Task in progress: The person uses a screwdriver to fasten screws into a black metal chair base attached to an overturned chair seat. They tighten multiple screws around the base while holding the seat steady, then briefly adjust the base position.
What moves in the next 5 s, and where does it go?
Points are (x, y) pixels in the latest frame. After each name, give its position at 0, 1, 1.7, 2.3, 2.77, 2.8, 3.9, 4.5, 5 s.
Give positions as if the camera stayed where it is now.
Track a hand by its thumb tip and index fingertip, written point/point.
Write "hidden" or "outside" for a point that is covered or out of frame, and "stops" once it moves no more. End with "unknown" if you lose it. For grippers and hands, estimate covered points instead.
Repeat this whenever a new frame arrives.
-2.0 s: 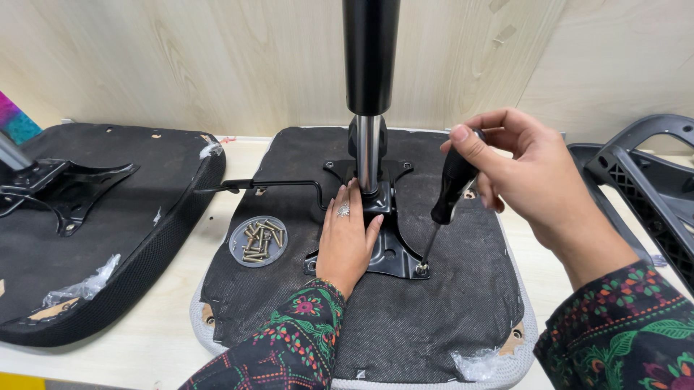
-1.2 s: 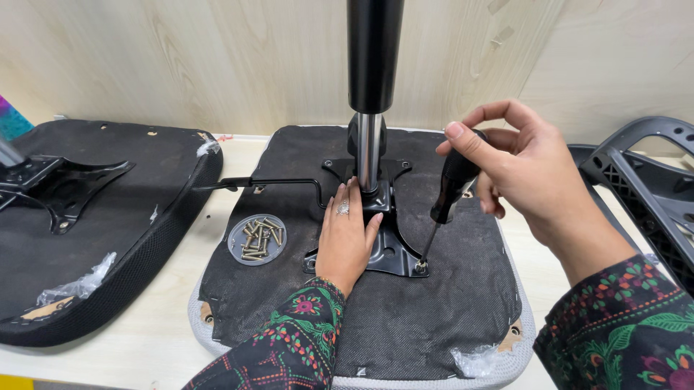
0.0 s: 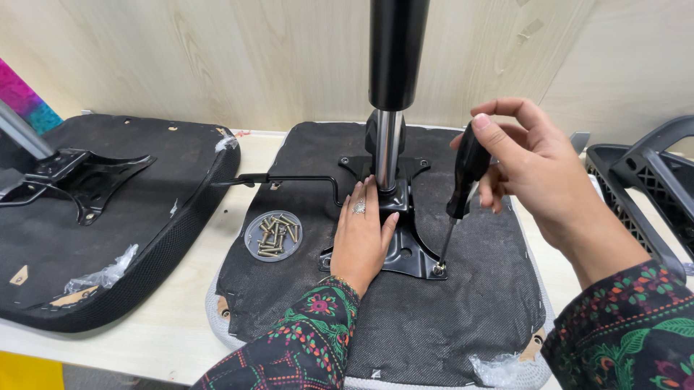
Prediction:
right hand: (482, 119)/(473, 123) (471, 126)/(467, 134) (476, 138)/(471, 132) (486, 132)/(482, 130) (476, 132)/(475, 127) (474, 134)/(477, 128) (476, 130)/(471, 134) (467, 143)/(475, 134) (489, 127)/(475, 132)

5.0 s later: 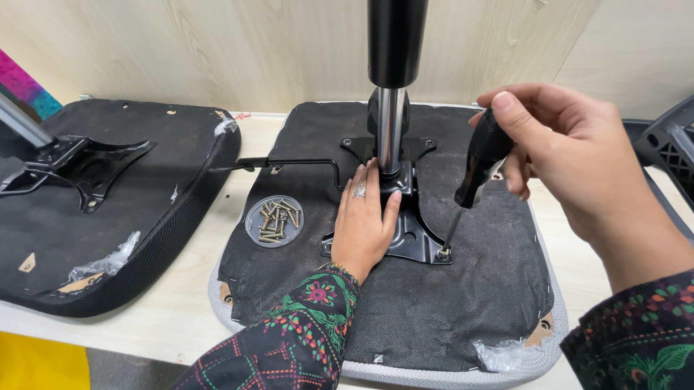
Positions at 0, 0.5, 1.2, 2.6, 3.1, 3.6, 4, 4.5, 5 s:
right hand: (500, 101)/(484, 107) (498, 97)/(485, 102) (498, 105)/(484, 108) (488, 112)/(497, 114) (493, 108)/(491, 104) (493, 104)/(489, 106) (486, 110)/(496, 106) (480, 115)/(502, 109) (488, 107)/(498, 110)

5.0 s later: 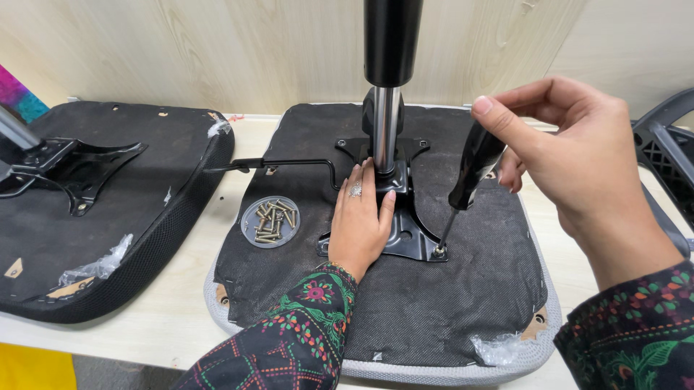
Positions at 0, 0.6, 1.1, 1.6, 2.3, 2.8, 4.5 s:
right hand: (484, 106)/(492, 109) (484, 108)/(499, 110) (491, 107)/(492, 107) (492, 104)/(484, 107) (489, 102)/(487, 109) (490, 102)/(477, 105) (477, 114)/(480, 110)

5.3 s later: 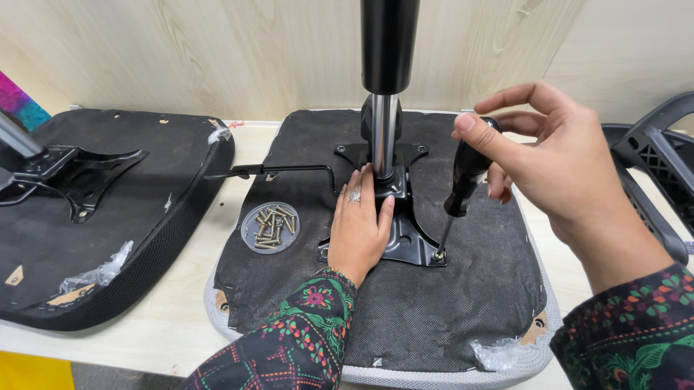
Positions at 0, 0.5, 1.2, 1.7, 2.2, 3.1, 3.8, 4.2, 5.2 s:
black-handled screwdriver: (464, 183) (460, 185) (456, 185) (461, 187) (468, 186) (459, 175) (449, 174) (451, 173) (456, 175)
right hand: (467, 122)/(475, 115) (461, 123)/(470, 122) (454, 129)/(461, 122) (464, 130)/(479, 122) (466, 129)/(484, 126) (463, 113)/(454, 110) (454, 113)/(445, 110) (438, 114)/(457, 113) (469, 107)/(455, 109)

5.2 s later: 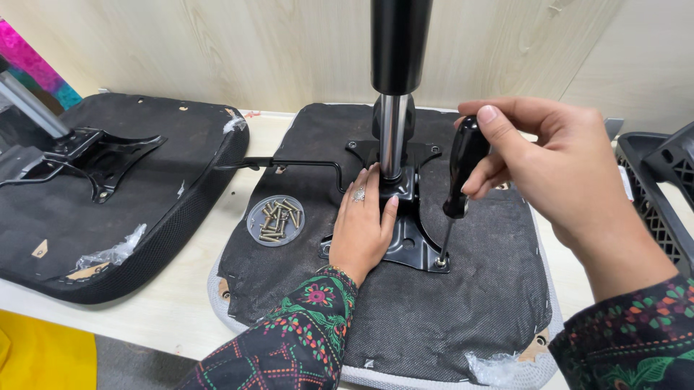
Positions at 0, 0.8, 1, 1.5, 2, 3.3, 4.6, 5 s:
black-handled screwdriver: (461, 183) (470, 190) (467, 190) (472, 187) (468, 190) (476, 192) (467, 199) (467, 191)
right hand: (479, 112)/(465, 113) (476, 125)/(490, 123) (480, 121)/(478, 120) (483, 129)/(474, 118) (475, 137)/(463, 124) (499, 125)/(490, 130) (469, 135)/(481, 137) (475, 127)/(474, 130)

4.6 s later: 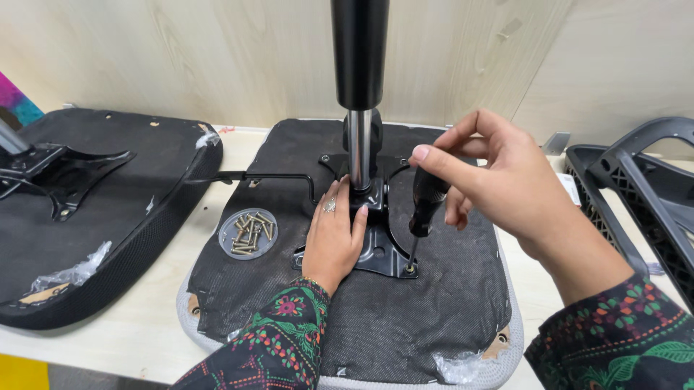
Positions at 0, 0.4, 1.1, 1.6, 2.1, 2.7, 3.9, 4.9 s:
left hand: (364, 207)/(344, 177) (364, 205)/(345, 175) (371, 189)/(352, 174) (369, 192)/(343, 170) (405, 233)/(404, 201) (404, 231)/(399, 201) (397, 228)/(389, 197) (391, 228)/(388, 198)
right hand: (424, 149)/(436, 150) (428, 141)/(430, 144) (448, 150)/(449, 151) (445, 149)/(440, 149) (444, 150)/(436, 144) (439, 147)/(440, 145) (428, 154)/(441, 158) (422, 157)/(413, 148)

